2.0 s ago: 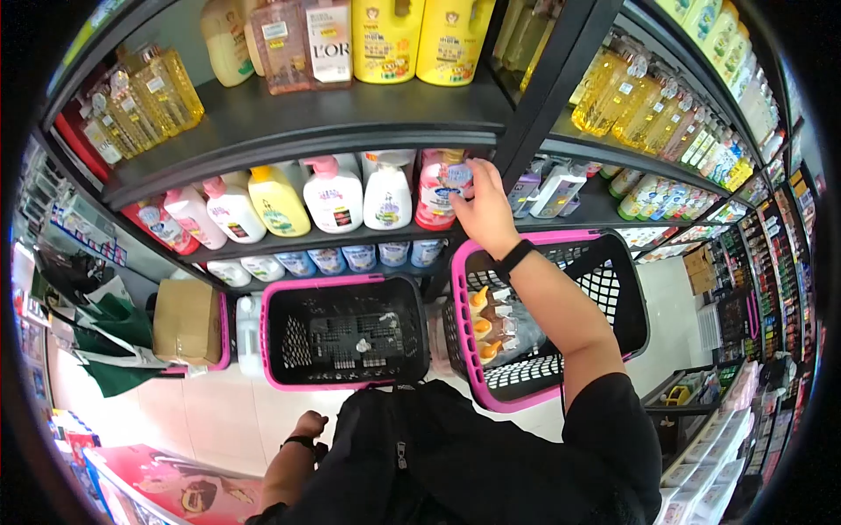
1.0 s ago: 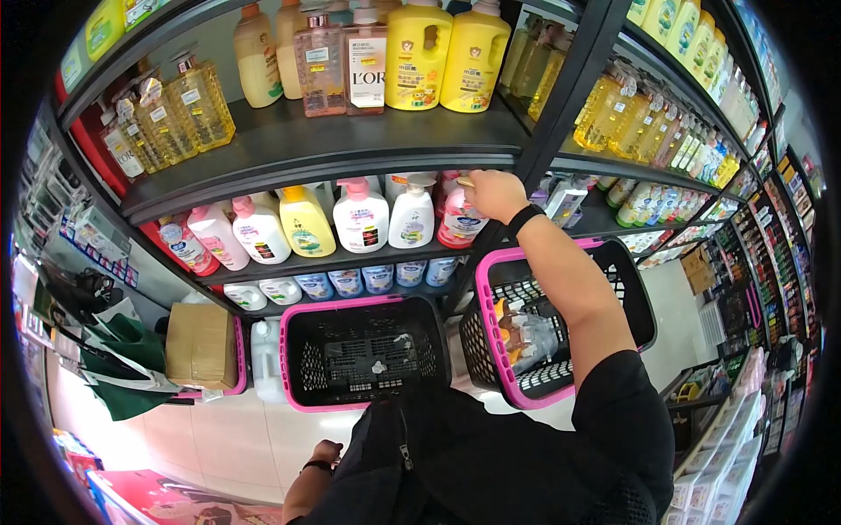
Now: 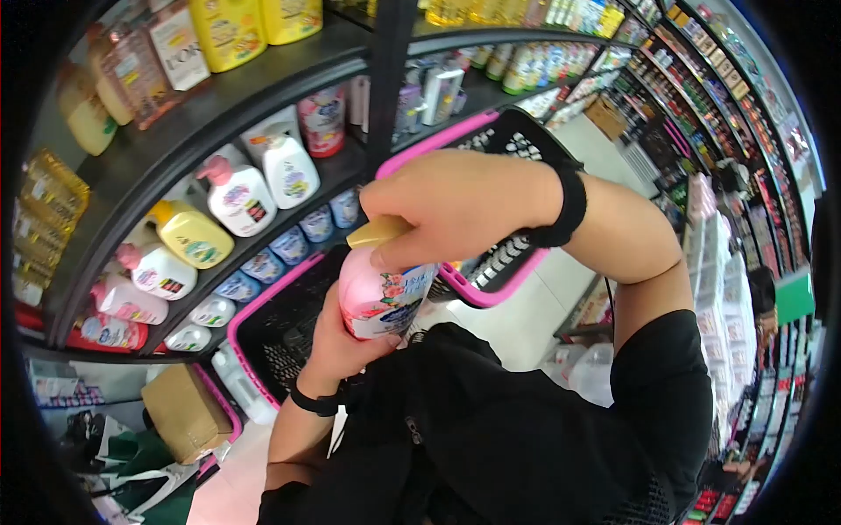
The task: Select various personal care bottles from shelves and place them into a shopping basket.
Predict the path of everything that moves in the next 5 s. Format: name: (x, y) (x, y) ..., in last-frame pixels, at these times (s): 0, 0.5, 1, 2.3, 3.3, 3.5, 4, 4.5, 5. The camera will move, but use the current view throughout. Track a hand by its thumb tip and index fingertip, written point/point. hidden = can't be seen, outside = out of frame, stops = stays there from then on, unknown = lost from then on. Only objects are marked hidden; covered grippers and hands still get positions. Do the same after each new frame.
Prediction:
pink floral bottle with gold pump: (384, 287) (495, 219) (508, 241) (473, 265) hidden hidden hidden hidden (477, 261)
white bottle with white pump: (289, 171) (289, 171) (289, 171) (289, 171) (285, 172) (285, 172) (304, 195) (426, 270) (533, 218)
left hand: (400, 340)/(367, 272) (459, 272)/(437, 219) (481, 286)/(471, 267) (410, 395)/(401, 402) (367, 452)/(369, 455) (376, 468)/(376, 472) (312, 398)/(307, 398) (438, 308)/(403, 262) (518, 254)/(489, 212)
right hand: (388, 259)/(406, 225) (555, 188)/(560, 170) (528, 232)/(527, 218) (490, 263)/(470, 252) (290, 173)/(291, 141) (285, 174)/(282, 140) (309, 207)/(294, 164) (446, 284)/(413, 224) (556, 191)/(545, 172)

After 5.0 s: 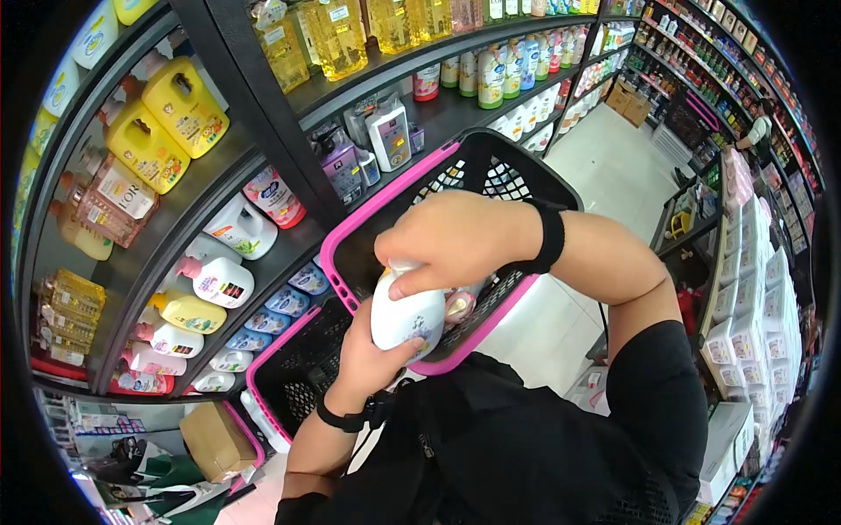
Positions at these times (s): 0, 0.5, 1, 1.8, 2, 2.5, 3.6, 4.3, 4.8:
white bottle with white pump: (407, 315) (447, 233) (434, 246) stops
wide white bottle with pink pump: (222, 281) (222, 281) (222, 281) (222, 281) (222, 281) (217, 284) (242, 360) (422, 258) (460, 245)
left hand: (418, 343)/(389, 296) (348, 365)/(335, 355) (432, 512)/(430, 510) (393, 472)/(392, 479) (377, 467)/(382, 476) (331, 464)/(337, 471) (231, 391)/(256, 376) (389, 313)/(400, 308) (414, 346)/(402, 329)
right hand: (404, 295)/(403, 264) (444, 217)/(448, 199) (430, 239)/(428, 225) (417, 236)/(415, 221) (332, 261)/(326, 246) (193, 283)/(193, 257) (198, 367)/(196, 335) (428, 234)/(438, 202) (466, 237)/(466, 221)

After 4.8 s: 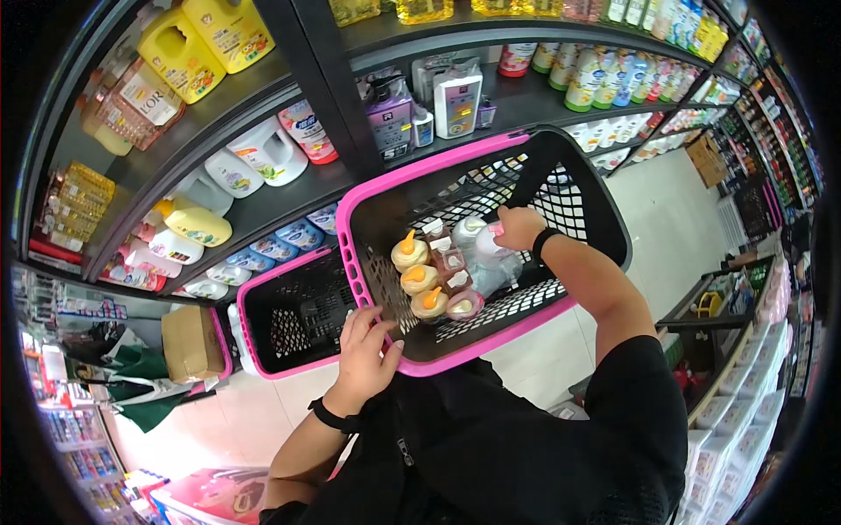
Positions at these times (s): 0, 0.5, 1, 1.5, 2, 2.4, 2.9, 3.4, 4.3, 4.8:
wide white bottle with pink pump: (491, 244) (474, 247) stops
pale yellow pump bottle: (196, 223) (196, 223) (196, 223) (196, 223) (196, 223) (193, 226) (172, 276) (208, 336) (442, 304) (489, 275)
left hand: (398, 343)/(392, 322) (401, 345)/(391, 317) (400, 348)/(390, 319) (323, 361)/(326, 339) (223, 381)/(223, 367) (220, 392)/(220, 381) (217, 365)/(218, 352) (195, 362)/(211, 333) (393, 329)/(399, 292) (416, 351)/(412, 327)
right hand: (500, 239)/(507, 221) (478, 245)/(486, 229) (480, 259)/(487, 232) (382, 210)/(383, 189) (191, 227)/(190, 192) (186, 222)/(183, 192) (170, 281)/(166, 243) (191, 323)/(196, 292) (464, 301)/(490, 265) (503, 274)/(504, 253)

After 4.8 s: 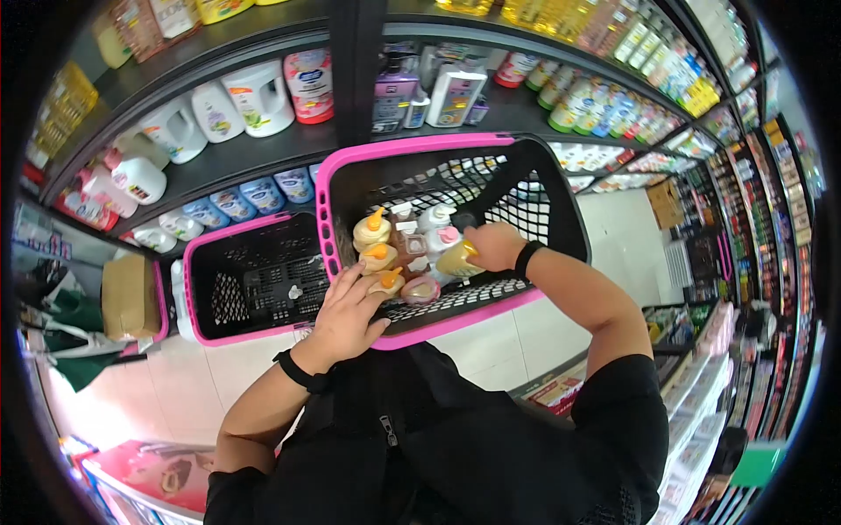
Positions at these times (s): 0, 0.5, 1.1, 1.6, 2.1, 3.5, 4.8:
white bottle with pink pump: (137, 179) (137, 179) (137, 179) (137, 179) (136, 179) (227, 267) (457, 279)
left hand: (383, 321)/(384, 295) (318, 351)/(310, 330) (290, 413)/(281, 414) (244, 362)/(242, 362) (212, 387)/(215, 397) (177, 258)/(204, 255) (372, 299)/(373, 281)
right hand: (471, 261)/(475, 241) (454, 264)/(452, 252) (458, 274)/(452, 254) (320, 188)/(326, 170) (102, 173)/(110, 149) (155, 268)/(159, 231) (476, 281)/(473, 264)

